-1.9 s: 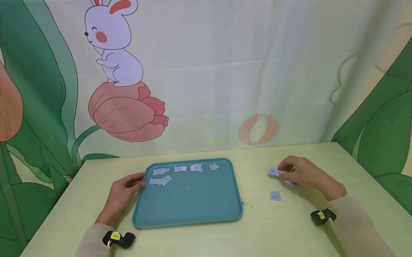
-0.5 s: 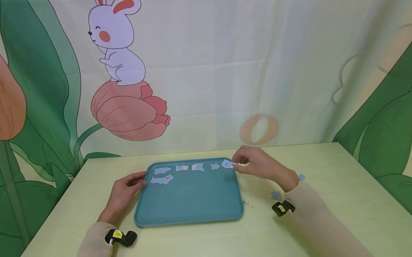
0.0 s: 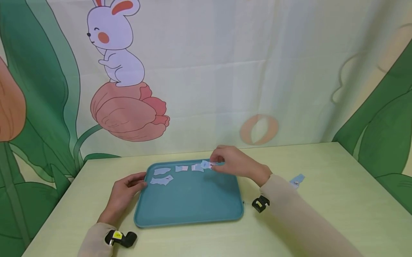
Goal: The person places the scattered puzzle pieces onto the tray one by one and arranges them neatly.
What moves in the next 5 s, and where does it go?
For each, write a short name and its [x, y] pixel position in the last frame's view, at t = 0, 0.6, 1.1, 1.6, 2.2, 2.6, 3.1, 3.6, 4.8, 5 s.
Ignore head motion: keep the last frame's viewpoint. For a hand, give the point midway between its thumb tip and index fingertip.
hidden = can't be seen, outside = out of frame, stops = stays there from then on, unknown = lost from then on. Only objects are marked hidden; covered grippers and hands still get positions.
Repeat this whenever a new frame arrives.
blue and white puzzle piece with red mark: [207, 165] [188, 168] [183, 174] [182, 178] stops
right hand: [211, 164] [193, 166] [187, 171] [187, 174] [187, 175] [187, 175] [189, 171] [204, 168] [245, 169] [250, 169]

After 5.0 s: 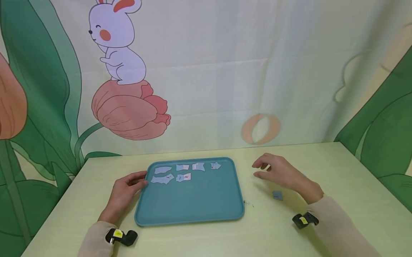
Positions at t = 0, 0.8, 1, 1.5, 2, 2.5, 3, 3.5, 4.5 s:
long blue and white puzzle piece: [298, 180] [298, 180] [298, 180] [298, 180] [298, 180] [296, 179] [294, 178] [294, 175] [267, 168]
right hand: [251, 169] [275, 163] [281, 164] [289, 170] [290, 175] [291, 176] [292, 177] [290, 174] [266, 166]

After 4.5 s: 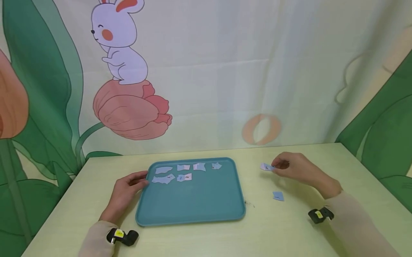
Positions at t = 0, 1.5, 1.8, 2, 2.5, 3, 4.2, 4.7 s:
long blue and white puzzle piece: [269, 168] [207, 174] [204, 176] stops
right hand: [267, 167] [210, 171] [207, 172] [207, 173] [207, 172] [206, 173] [247, 167] [262, 174]

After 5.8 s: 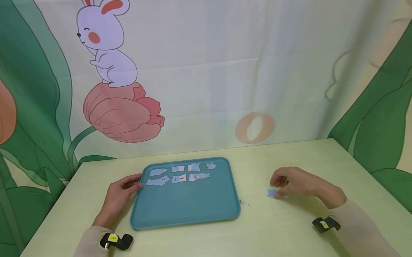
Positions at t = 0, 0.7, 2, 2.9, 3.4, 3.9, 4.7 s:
small square blue puzzle piece: [272, 193] [271, 191] [270, 190] [251, 175] [232, 170] [219, 172] [218, 174]
right hand: [268, 186] [268, 187] [267, 186] [250, 174] [233, 169] [220, 169] [219, 172]

